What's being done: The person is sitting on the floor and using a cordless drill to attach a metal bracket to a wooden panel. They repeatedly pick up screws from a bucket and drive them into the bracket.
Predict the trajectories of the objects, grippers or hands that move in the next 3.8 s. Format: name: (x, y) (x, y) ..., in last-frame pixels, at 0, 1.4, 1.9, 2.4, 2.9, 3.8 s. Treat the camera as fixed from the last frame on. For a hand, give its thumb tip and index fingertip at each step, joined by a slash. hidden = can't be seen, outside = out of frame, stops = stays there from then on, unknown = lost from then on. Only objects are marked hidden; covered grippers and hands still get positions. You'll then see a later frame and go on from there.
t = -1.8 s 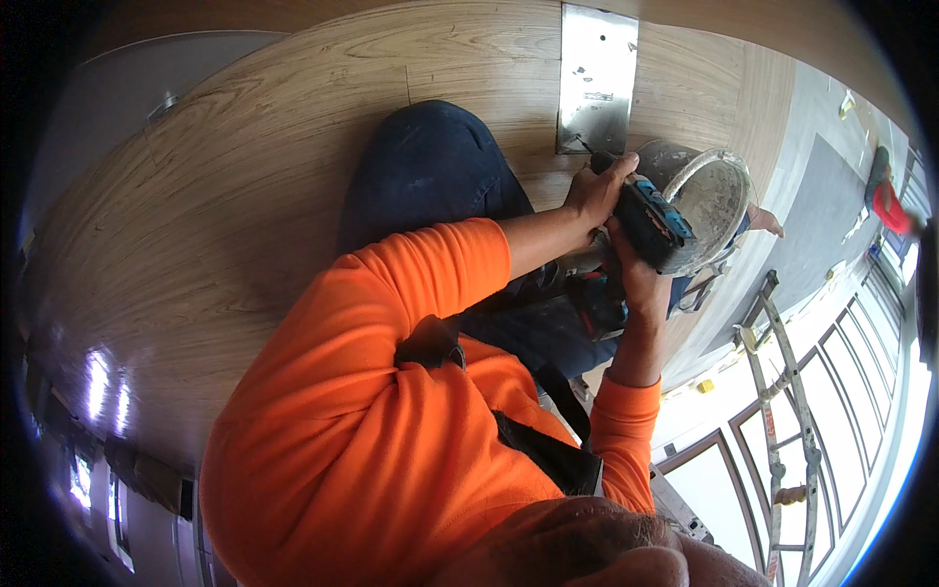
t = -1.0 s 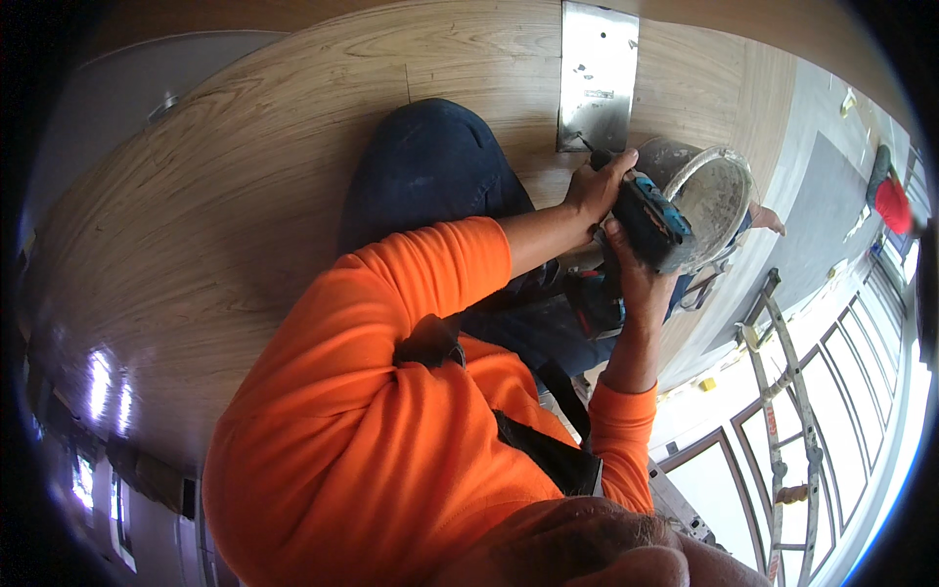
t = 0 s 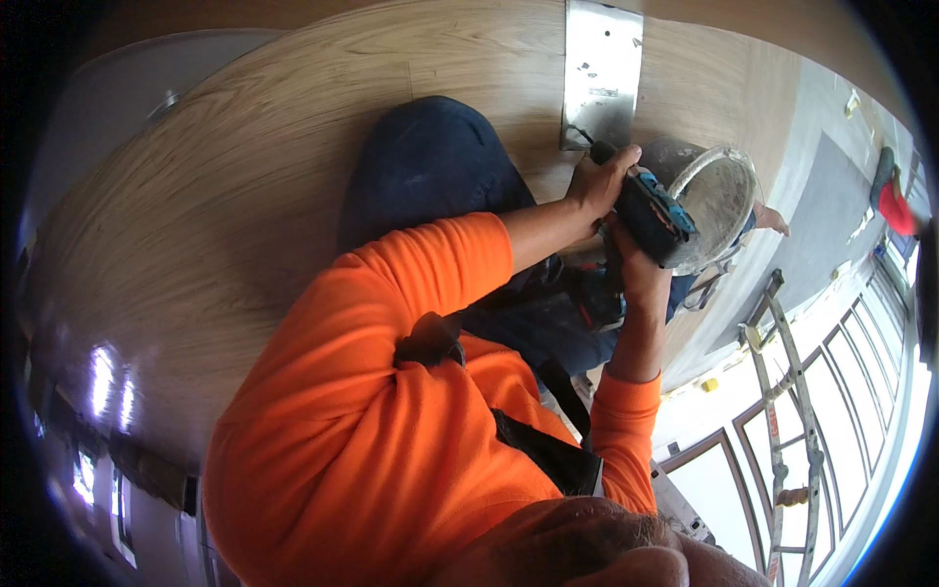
blue and black cordless drill: (650, 210) (643, 313) (640, 302) stops
small metal screw: (577, 136) (577, 136) (577, 136) (560, 115) (566, 118) (569, 123)
left hand: (635, 153)/(636, 172) (649, 180)/(646, 176) (621, 119)/(590, 88) (542, 104)/(547, 95) (538, 100)/(541, 98) (552, 113)/(545, 101)
right hand: (613, 217)/(625, 191) (629, 315)/(628, 293) (631, 308)/(626, 286) stops

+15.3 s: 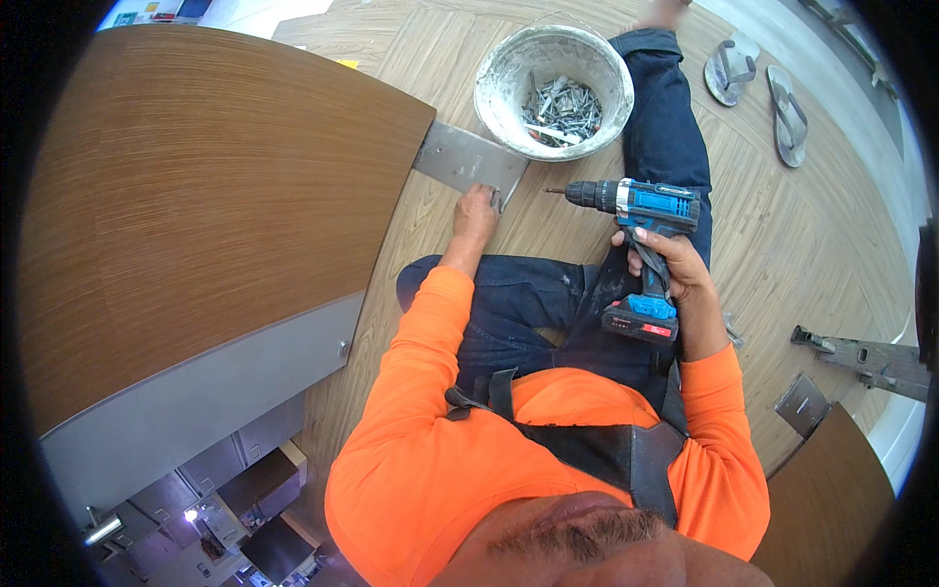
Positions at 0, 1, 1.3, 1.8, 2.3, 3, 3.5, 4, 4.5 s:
small metal screw: (494, 197) (497, 197) (498, 197) (497, 196) (496, 195) (496, 192) (494, 196) (484, 190) (445, 167)
left hand: (496, 196)/(493, 192) (498, 196)/(496, 193) (497, 196)/(495, 193) (499, 195)/(495, 194) (500, 193)/(494, 190) (494, 200)/(497, 190) (494, 195)/(495, 189) (492, 187)/(489, 183) (450, 164)/(446, 160)

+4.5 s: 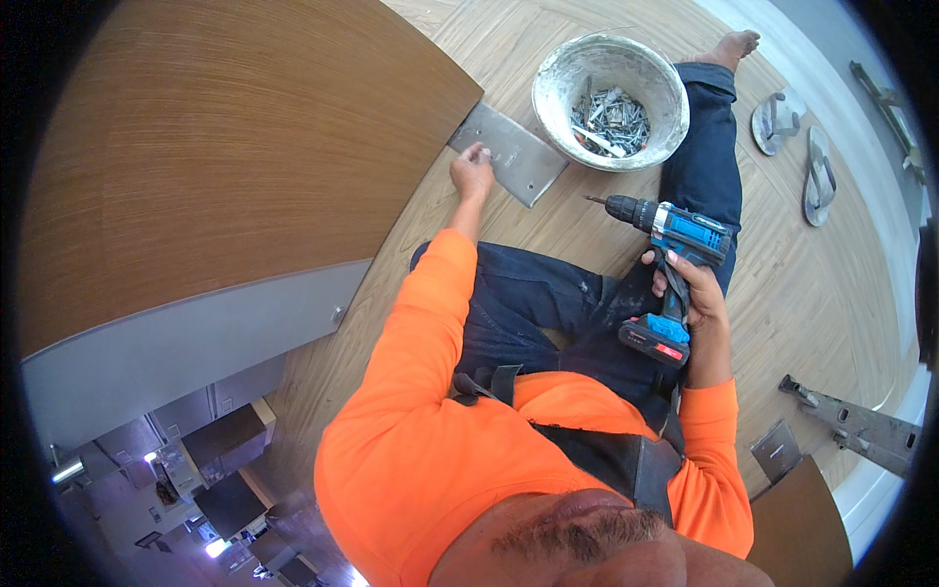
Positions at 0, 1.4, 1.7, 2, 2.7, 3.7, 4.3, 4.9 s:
left hand: (485, 149)/(481, 145) (483, 135)/(481, 130) stops

